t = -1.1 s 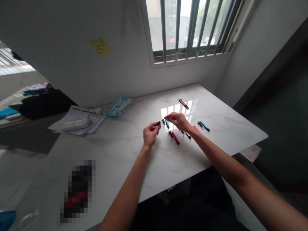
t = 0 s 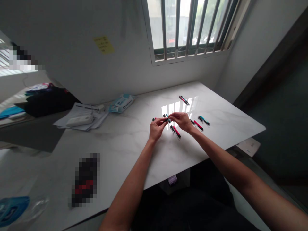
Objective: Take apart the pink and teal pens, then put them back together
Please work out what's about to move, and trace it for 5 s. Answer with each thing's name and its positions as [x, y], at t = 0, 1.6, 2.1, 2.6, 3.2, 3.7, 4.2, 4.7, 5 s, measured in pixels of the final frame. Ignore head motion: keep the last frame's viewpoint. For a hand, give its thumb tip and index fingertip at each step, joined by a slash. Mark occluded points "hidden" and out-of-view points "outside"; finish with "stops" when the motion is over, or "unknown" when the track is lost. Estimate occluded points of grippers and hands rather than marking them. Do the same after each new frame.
black and grey pen: [162, 121] [160, 119] [160, 119] [159, 118] [155, 119] stops
left hand: [169, 121]/[168, 118] [167, 120]/[166, 117] [167, 120]/[166, 117] [164, 119]/[163, 116] [159, 118]/[158, 116] [158, 118]/[156, 116] [157, 118]/[156, 117] [159, 119]/[158, 117] [160, 120]/[158, 118]

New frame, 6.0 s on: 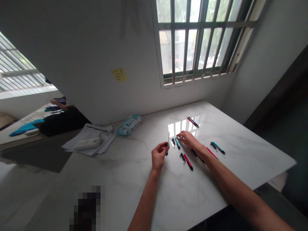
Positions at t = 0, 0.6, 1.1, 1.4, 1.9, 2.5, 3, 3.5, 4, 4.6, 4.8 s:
black pen grip section: hidden hidden [163, 148] [164, 148] [164, 149] [164, 149] [165, 150] [174, 138] [180, 134] [177, 139] [177, 142]
thin pen ink refill: [168, 137] [169, 137] [171, 142] [172, 143] [172, 143] [173, 144] [173, 145] [171, 144] [169, 141] [170, 142] [171, 144]
left hand: [170, 146]/[168, 143] [170, 146]/[168, 143] [166, 147]/[168, 144] [167, 147]/[168, 144] [167, 147]/[169, 145] [168, 147]/[170, 145] [170, 148]/[172, 145] [169, 147]/[170, 144] [164, 145]/[165, 143] [165, 146]/[167, 143] [167, 147]/[169, 144]
right hand: [179, 139]/[176, 137] [181, 137]/[179, 138] [182, 136]/[180, 135] [182, 140]/[178, 136] [183, 140]/[178, 137] [184, 142]/[178, 139] [177, 148]/[174, 143] [178, 138]/[178, 136] [180, 136]/[179, 132] [177, 140]/[176, 136] [176, 143]/[174, 140]

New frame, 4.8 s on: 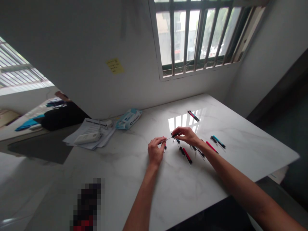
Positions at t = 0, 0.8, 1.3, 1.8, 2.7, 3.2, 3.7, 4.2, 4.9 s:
black and grey pen: [161, 142] [164, 142] [165, 142] [165, 142] [165, 145] [165, 145] [165, 145] [163, 148] [186, 125]
black pen grip section: [175, 136] [172, 138] [172, 138] [172, 138] [170, 143] [169, 142] [170, 143] [168, 146] [191, 127]
left hand: [165, 141]/[167, 139] [167, 142]/[169, 140] [167, 142]/[169, 140] [167, 141]/[168, 139] [165, 145]/[166, 144] [165, 146]/[166, 144] [165, 146]/[166, 145] [164, 145]/[162, 142] [150, 144]/[150, 140]
right hand: [174, 137]/[172, 134] [176, 139]/[174, 137] [174, 138]/[174, 138] [174, 138]/[175, 139] [171, 143]/[172, 142] [171, 143]/[172, 143] [171, 144]/[171, 142] [169, 146]/[168, 145] [193, 127]/[192, 126]

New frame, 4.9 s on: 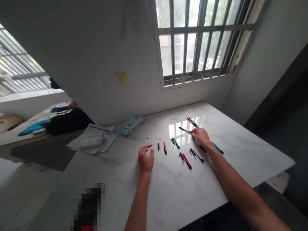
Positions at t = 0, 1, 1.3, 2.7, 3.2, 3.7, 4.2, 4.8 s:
black and grey pen: [186, 131] [190, 123] stops
black pen grip section: [191, 133] [194, 126] stops
black pen grip section: [158, 147] [158, 147] [158, 147] [140, 151] [138, 150] [142, 150] [146, 148] [148, 147]
left hand: [151, 149]/[152, 145] [148, 150]/[149, 147] [149, 150]/[150, 147] [147, 148]/[146, 147] [143, 150]/[143, 148] [147, 149]/[146, 146] [149, 148]/[149, 146] [151, 147]/[149, 146]
right hand: [193, 133]/[192, 132] [194, 127]/[193, 126] [171, 130]/[170, 127] [147, 153]/[143, 144] [149, 143]/[148, 143] [150, 141]/[149, 140] [152, 145]/[150, 143] [152, 145]/[150, 143]

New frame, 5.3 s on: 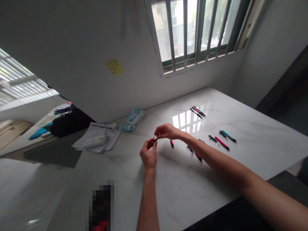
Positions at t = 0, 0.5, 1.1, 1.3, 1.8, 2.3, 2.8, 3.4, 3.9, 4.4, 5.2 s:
pink pen barrel: [172, 143] [172, 143] [172, 143] [172, 143] [172, 143] [172, 143] [172, 142] [155, 144] [148, 145] [152, 143] [151, 143]
black pen grip section: [154, 141] [155, 141] [155, 141] [154, 140] [155, 140] [152, 139] [150, 141] [149, 144] [150, 152] [155, 149] [154, 148]
left hand: [156, 141]/[154, 139] [157, 141]/[155, 139] [157, 140]/[154, 138] [157, 140]/[154, 138] [157, 140]/[154, 138] [155, 140]/[150, 137] [154, 140]/[149, 137] [156, 140]/[154, 139] [149, 141]/[146, 140] [156, 141]/[153, 138] [154, 141]/[151, 138]
right hand: [157, 139]/[155, 136] [157, 137]/[156, 137] [157, 137]/[156, 137] [158, 138]/[157, 137] [157, 136]/[160, 139] [156, 137]/[160, 141] [174, 151]/[163, 134] [159, 152]/[148, 140] [154, 138]/[152, 137] [154, 133]/[153, 133] [170, 144]/[169, 147]

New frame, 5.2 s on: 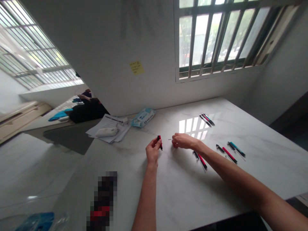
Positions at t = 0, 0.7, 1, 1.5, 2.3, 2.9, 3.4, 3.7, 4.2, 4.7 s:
pink pen barrel: [159, 141] [165, 139] [166, 140] [162, 138] [176, 142] [178, 142] [178, 142] [179, 142] [178, 142] [181, 143]
black pen grip section: [161, 146] hidden hidden hidden [171, 145] [172, 145] [173, 146] [173, 145] [173, 146] [175, 148]
thin pen ink refill: hidden [172, 124] [168, 129] [163, 130] [184, 139] [185, 138] [185, 139] [186, 140] stops
left hand: [162, 139]/[159, 137] [169, 140]/[166, 138] [170, 140]/[168, 137] [166, 139]/[162, 136] [176, 143]/[178, 141] [177, 143]/[179, 141] [178, 144]/[180, 141] [179, 144]/[181, 142] [178, 144]/[180, 142] [181, 145]/[183, 143]
right hand: [176, 145]/[175, 148] [170, 126]/[168, 128] [167, 133]/[165, 133] [172, 140]/[171, 140] [192, 136]/[190, 135] [192, 137]/[189, 133] [192, 138]/[188, 135] [192, 139]/[188, 136] [192, 138]/[188, 136] [188, 145]/[186, 142]

